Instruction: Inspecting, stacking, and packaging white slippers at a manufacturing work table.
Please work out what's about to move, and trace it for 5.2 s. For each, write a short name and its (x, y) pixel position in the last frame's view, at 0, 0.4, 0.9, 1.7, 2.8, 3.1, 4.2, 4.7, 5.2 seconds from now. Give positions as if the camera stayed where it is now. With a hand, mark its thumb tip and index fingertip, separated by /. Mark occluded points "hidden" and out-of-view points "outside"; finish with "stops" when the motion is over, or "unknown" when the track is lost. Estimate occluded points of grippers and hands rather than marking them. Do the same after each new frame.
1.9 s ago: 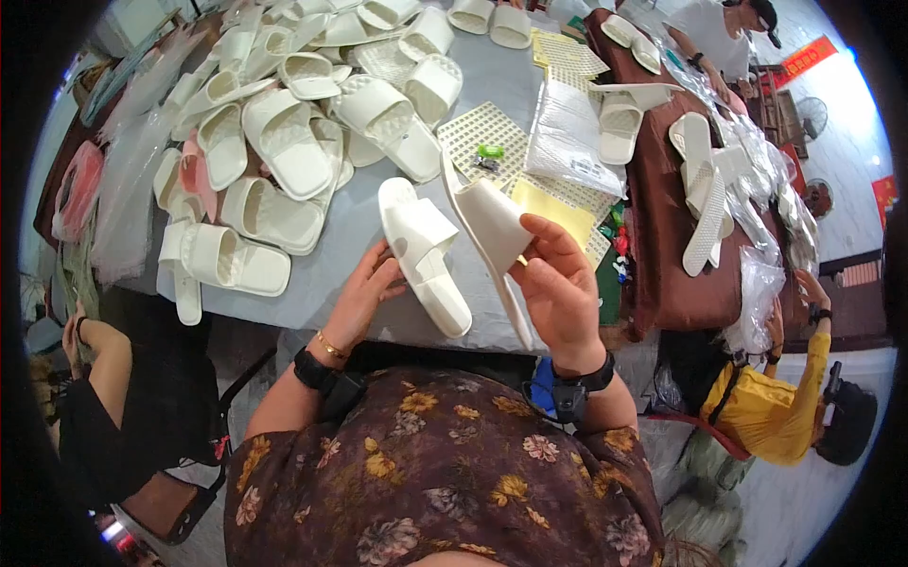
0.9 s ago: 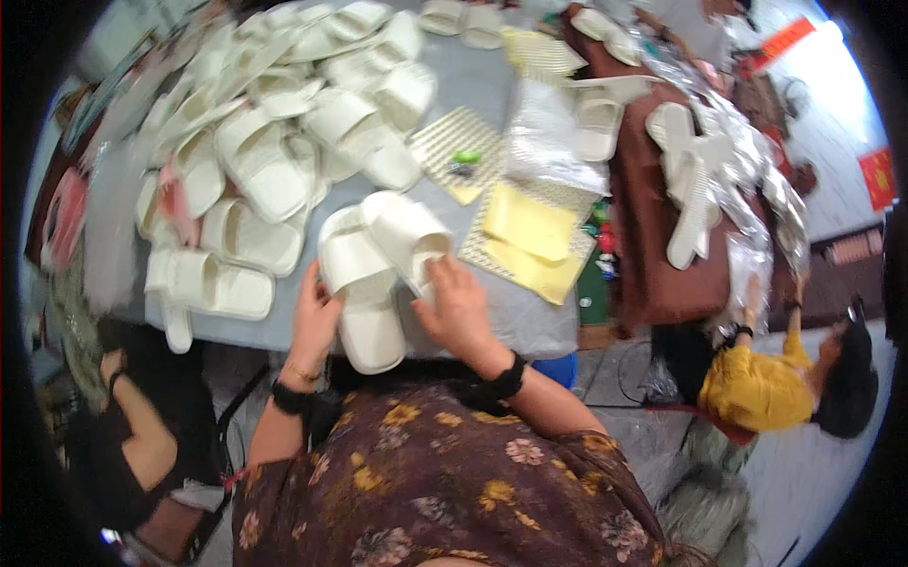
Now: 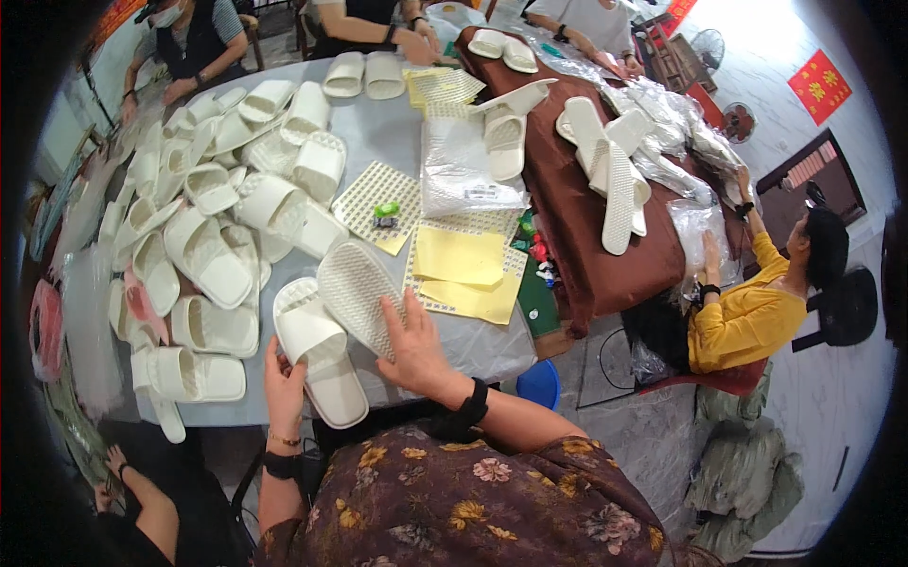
white slipper: (362, 295) (394, 316) (378, 319) stops
left hand: (301, 360)/(278, 334) (307, 359)/(284, 333) (320, 361)/(293, 329) (398, 378)/(393, 346) stops
right hand: (378, 360)/(388, 297) (421, 328)/(416, 301) (415, 323)/(416, 295) (415, 355)/(417, 349) (416, 346)/(423, 344) (414, 347)/(421, 345) (416, 339)/(420, 339) (406, 329)/(411, 326) (406, 328)/(416, 317)

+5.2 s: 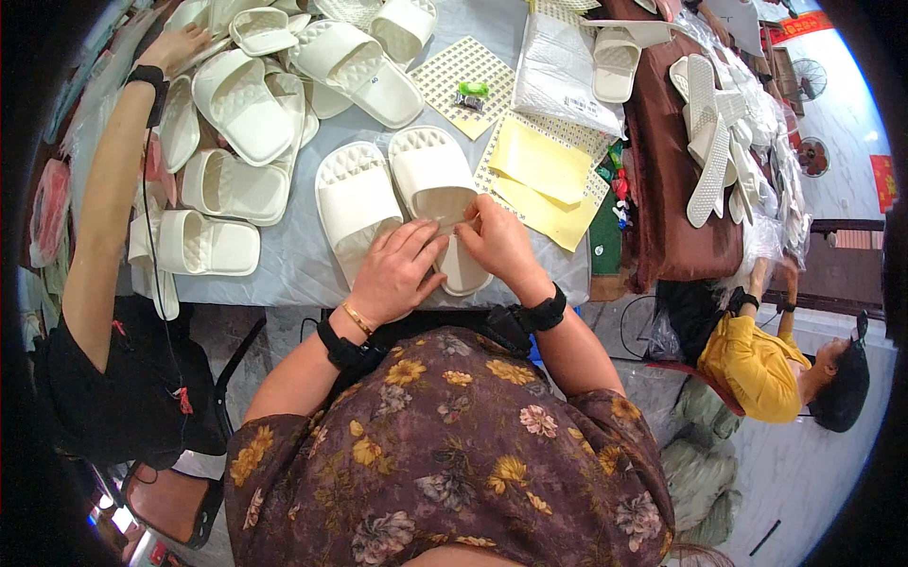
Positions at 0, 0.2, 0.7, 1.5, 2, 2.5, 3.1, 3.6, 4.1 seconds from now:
white slipper: (357, 213) (357, 213) (354, 213) (262, 96) (272, 112) (234, 133) stops
white slipper: (438, 206) (438, 206) (438, 206) (323, 125) (247, 54) (240, 63) stops
white slipper: (708, 176) (708, 176) (708, 176) (708, 176) (714, 162) (744, 164) (677, 152) (466, 154) (378, 222)
white slipper: hidden hidden hidden hidden hidden hidden (499, 145) (405, 192) (423, 187)
left hand: (438, 276)/(445, 239) (437, 274)/(443, 237) (429, 251)/(418, 217) (301, 138)/(267, 134) (262, 109)/(237, 78) (308, 179)/(292, 141) (436, 235)/(404, 158) (377, 199)/(376, 168) (346, 218)/(357, 199)
right hand: (460, 225)/(473, 215) (462, 226)/(474, 217) (473, 230)/(480, 225) (478, 227)/(480, 221) (684, 188)/(720, 185) (727, 191)/(733, 188) (677, 244)/(636, 159) (516, 231)/(461, 189) (418, 253)/(403, 236)

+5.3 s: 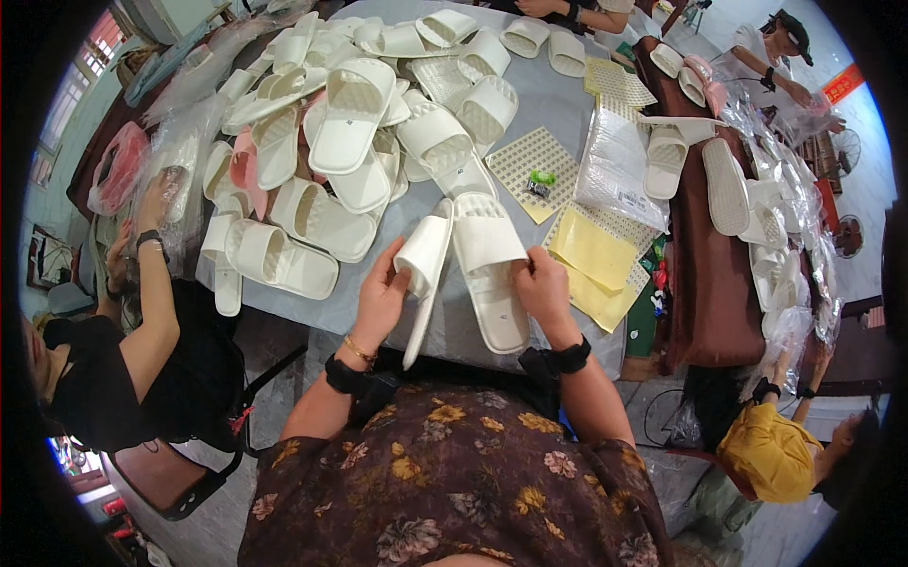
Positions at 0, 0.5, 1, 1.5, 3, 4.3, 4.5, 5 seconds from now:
white slipper: (490, 272) (506, 281) (517, 287) (489, 267) (490, 259) stops
left hand: (406, 270)/(401, 244) (419, 281)/(385, 241) (419, 305)/(412, 300) (401, 290)/(389, 289) (493, 328)/(492, 293) (493, 324)/(491, 289) (493, 327)/(491, 294) (496, 318)/(491, 283)
right hand: (520, 259)/(527, 266) (541, 269)/(546, 278) (546, 281)/(553, 287) (516, 257)/(526, 259) (507, 309)/(507, 301) (501, 301)/(506, 296) (501, 303)/(505, 301) (522, 277)/(522, 276)

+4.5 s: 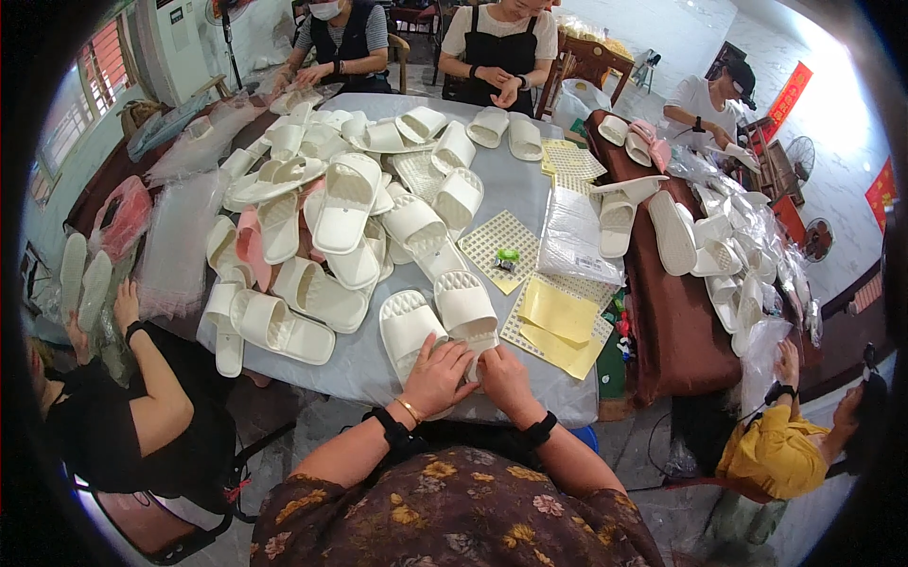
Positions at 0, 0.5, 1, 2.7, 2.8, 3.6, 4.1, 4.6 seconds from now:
left hand: (475, 383)/(471, 355) (477, 375)/(471, 345) (477, 382)/(469, 353) (456, 395)/(454, 377) (450, 393)/(447, 375) (459, 345)/(438, 313) (465, 339)/(443, 309) (466, 339)/(445, 306)
right hand: (481, 363)/(484, 361) (497, 338)/(497, 337) (482, 341)/(485, 339) (497, 333)/(499, 328) (496, 331)/(499, 325) (479, 336)/(481, 333) (488, 334)/(488, 331) (484, 338)/(484, 338)

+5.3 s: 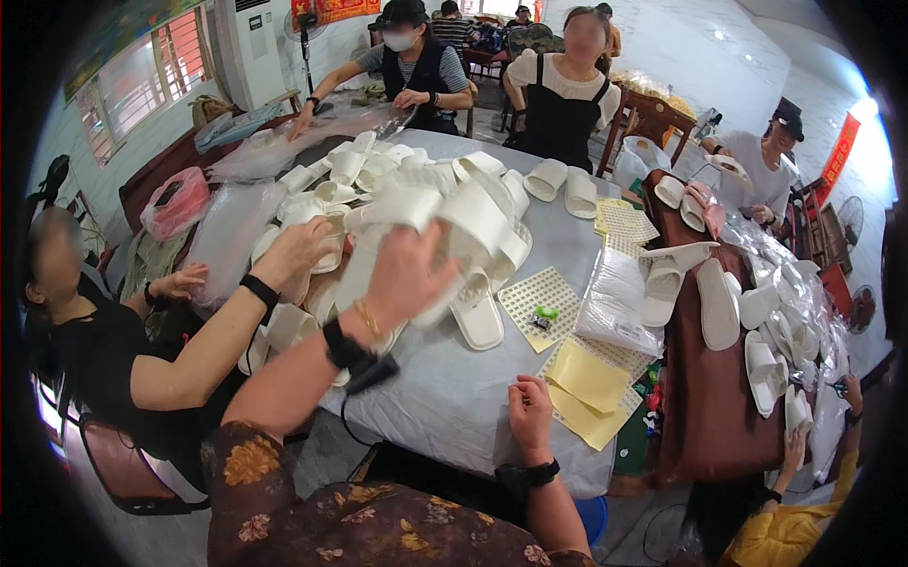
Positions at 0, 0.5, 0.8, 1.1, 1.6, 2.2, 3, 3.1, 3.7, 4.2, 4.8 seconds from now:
white slipper: (468, 241) (411, 221) stops
white slipper: (717, 303) (717, 303) (717, 303) (717, 303) (717, 303) (717, 303) (647, 326) (565, 377) (441, 363) (437, 383) (451, 378)
white slipper: hidden hidden hidden hidden (763, 312) (763, 312) (556, 468) (491, 463) (470, 424) (490, 406) (501, 390)
left hand: (458, 264)/(439, 229) (456, 335)/(471, 299) (423, 310)/(435, 293) (401, 298)/(409, 280) (415, 340)/(422, 316) (417, 428)/(423, 405) (500, 421)/(472, 343) (467, 406)/(442, 339) (402, 387)/(405, 378) (403, 421)/(413, 426) (464, 436)/(470, 416)
right hand: (514, 389)/(516, 388) (511, 391)/(514, 391) (509, 389)/(512, 389) (510, 390)/(512, 391) (584, 378)/(580, 374) (722, 337)/(724, 319) (736, 341)/(732, 326) (665, 372)/(660, 358) (515, 427)/(543, 389) (500, 408)/(508, 363) (526, 388)/(531, 363)

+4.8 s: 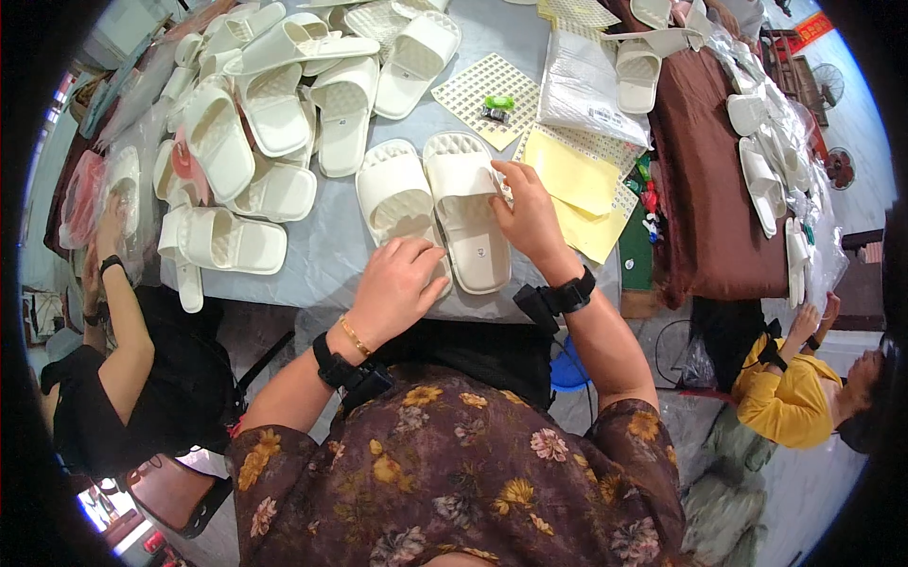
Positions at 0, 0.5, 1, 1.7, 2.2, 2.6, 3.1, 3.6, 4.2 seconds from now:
left hand: (437, 278)/(436, 251) (466, 268)/(470, 234) (459, 268)/(464, 235) (463, 271)/(467, 235) (469, 267)/(470, 233) (472, 271)/(473, 238) (454, 267)/(461, 235) stops
right hand: (497, 201)/(496, 169) (497, 255)/(488, 247) (481, 258)/(471, 244) (489, 259)/(475, 244) (496, 262)/(487, 253) (500, 260)/(495, 251) (604, 216)/(605, 215) (592, 239)/(597, 239) (599, 235)/(601, 234)

